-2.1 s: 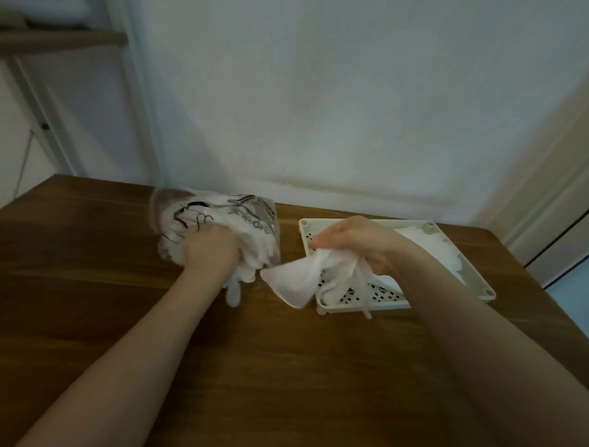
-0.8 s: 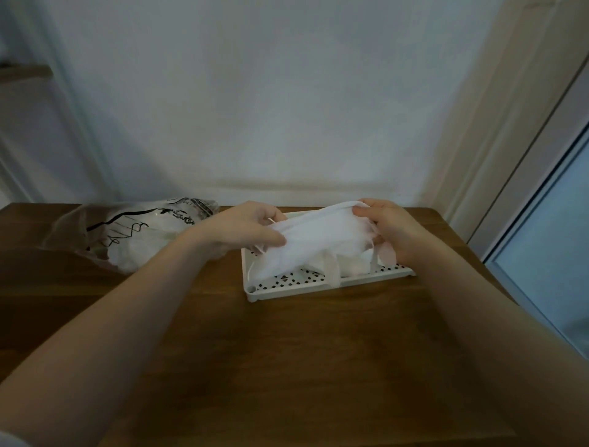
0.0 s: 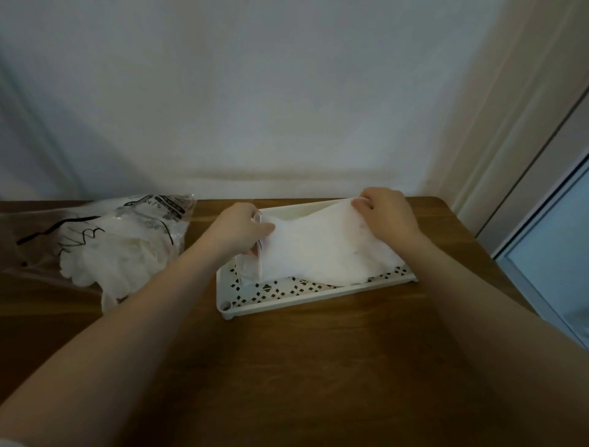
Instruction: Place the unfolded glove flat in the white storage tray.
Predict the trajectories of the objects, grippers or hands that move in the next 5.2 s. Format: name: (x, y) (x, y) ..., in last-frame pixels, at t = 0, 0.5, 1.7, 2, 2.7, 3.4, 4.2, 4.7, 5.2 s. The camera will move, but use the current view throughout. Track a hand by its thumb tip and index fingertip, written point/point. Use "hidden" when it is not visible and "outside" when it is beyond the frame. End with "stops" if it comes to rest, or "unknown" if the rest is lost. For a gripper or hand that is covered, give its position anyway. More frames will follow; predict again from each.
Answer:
clear printed plastic bag of gloves: (110, 242) (110, 242) (110, 242) (104, 236) (114, 240) (31, 253) stops
left hand: (272, 222)/(265, 216) (302, 250)/(306, 216) (243, 241)/(242, 217) (102, 257)/(123, 262) (106, 252)/(116, 207) (144, 247)/(142, 256) (128, 248)/(155, 243) (160, 269)/(163, 272) (191, 277)/(174, 251)
right hand: (358, 196)/(365, 213) (303, 283)/(296, 232) (237, 244)/(244, 232) (148, 316)/(121, 298) (141, 262)/(149, 261) (184, 222)/(187, 228) (165, 216)/(161, 233) (204, 209)/(189, 224) (179, 223)/(176, 228)

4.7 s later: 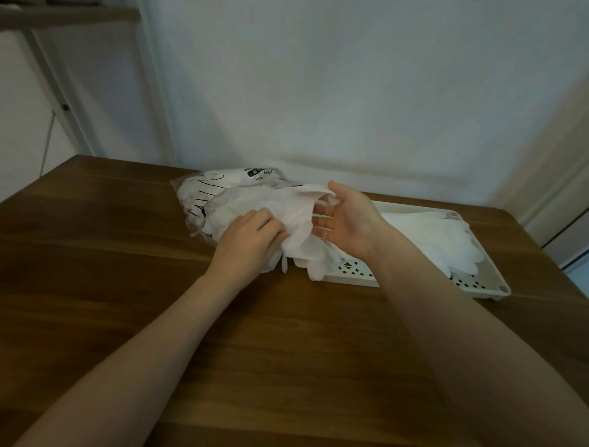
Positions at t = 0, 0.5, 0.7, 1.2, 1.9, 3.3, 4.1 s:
clear printed plastic bag of gloves: (230, 196) (230, 196) (235, 201) (244, 200) (236, 207) stops
white disposable glove: (296, 219) (309, 226) (316, 221) (302, 241) (378, 250) (443, 249) (425, 242)
left hand: (284, 231)/(278, 236) (298, 244)/(285, 219) (299, 254)/(280, 226) (236, 195)/(241, 186) (384, 227)/(360, 207) (422, 231)/(417, 238) (359, 203)/(366, 196)
right hand: (323, 185)/(306, 197) (306, 193)/(303, 198) (333, 181)/(338, 178) (314, 247)/(331, 245) (350, 216)/(344, 222) (438, 215)/(436, 229) (383, 238)/(381, 202)

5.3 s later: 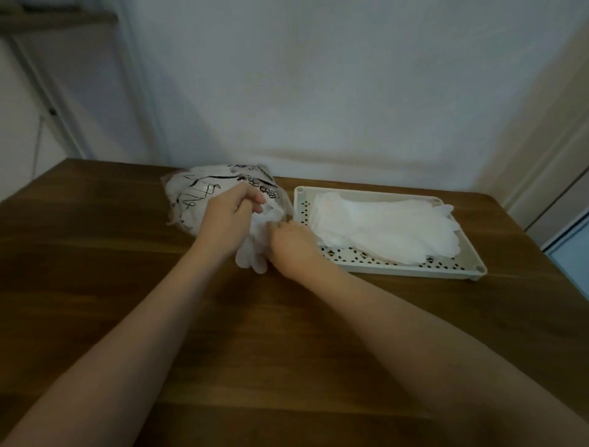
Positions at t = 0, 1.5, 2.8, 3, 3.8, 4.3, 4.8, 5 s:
white disposable glove: (258, 241) (344, 246) (383, 204) (394, 192) (402, 208) (397, 220) stops
left hand: (244, 201)/(266, 203) (318, 229)/(322, 228) (369, 129)/(377, 153) (367, 129)/(376, 151) (337, 189)/(354, 191) (346, 218)/(331, 241) (342, 229)/(321, 206) (342, 235)/(321, 201)
right hand: (265, 245)/(268, 231) (355, 213)/(341, 217) (371, 206)/(359, 201) (383, 203)/(378, 199) (416, 200)/(399, 199) (430, 198)/(432, 239) (366, 257)/(378, 207) (371, 252)/(397, 202)

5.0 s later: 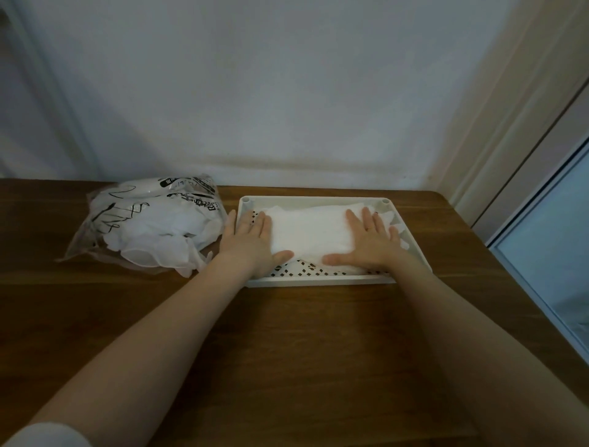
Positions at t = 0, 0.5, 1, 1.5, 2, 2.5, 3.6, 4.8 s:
white disposable glove: hidden hidden (169, 262) (201, 268) (227, 265) (290, 255) (362, 152) (323, 239)
left hand: (290, 247)/(269, 211) (211, 214)/(223, 220) (177, 225)/(180, 209) (189, 203)/(203, 222) (198, 245)/(242, 233) (268, 211)/(269, 219) (316, 142)/(325, 160) (289, 254)/(278, 229)
right hand: (322, 262)/(348, 208) (224, 233)/(218, 229) (191, 235)/(194, 244) (208, 185)/(202, 211) (259, 215)/(250, 223) (300, 219)/(293, 225) (398, 147)/(375, 154) (326, 269)/(352, 213)

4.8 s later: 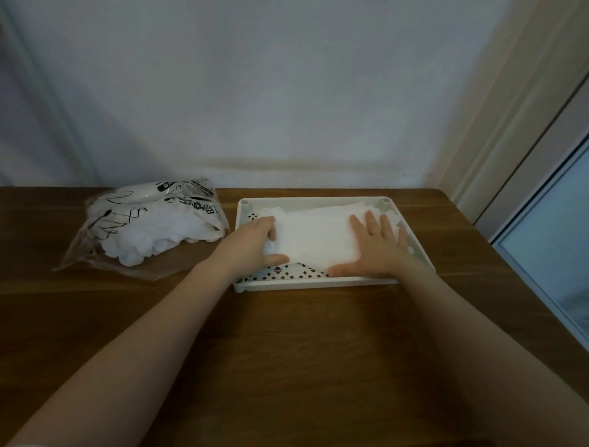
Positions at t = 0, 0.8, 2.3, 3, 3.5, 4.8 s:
white disposable glove: hidden hidden (206, 192) (246, 203) (337, 205) (339, 240)
left hand: (289, 256)/(278, 231) (142, 239)/(163, 192) (197, 175)/(202, 180) (223, 179)/(241, 191) (272, 194)/(280, 184) (300, 229)/(286, 201)
right hand: (327, 270)/(352, 214) (184, 241)/(173, 227) (291, 197)/(288, 199) (322, 176)/(307, 174) (385, 169)/(372, 159) (332, 250)/(337, 217)

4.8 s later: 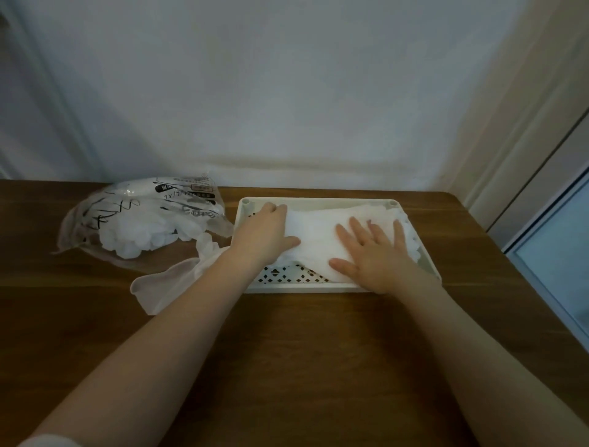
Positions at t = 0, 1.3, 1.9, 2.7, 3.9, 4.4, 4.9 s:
white disposable glove: (175, 279) (187, 277) (249, 272) (222, 259) (322, 248) (338, 221) (351, 160)
left hand: (298, 232)/(285, 204) (214, 233)/(219, 243) (255, 236)/(279, 245) (255, 209)/(270, 241) (301, 237)/(308, 240) (290, 178)/(297, 188) (298, 153)/(298, 162)
right hand: (331, 256)/(338, 221) (240, 227)/(235, 211) (290, 194)/(287, 207) (272, 254)/(264, 210) (306, 190)/(319, 219) (367, 195)/(367, 205) (403, 151)/(396, 161)

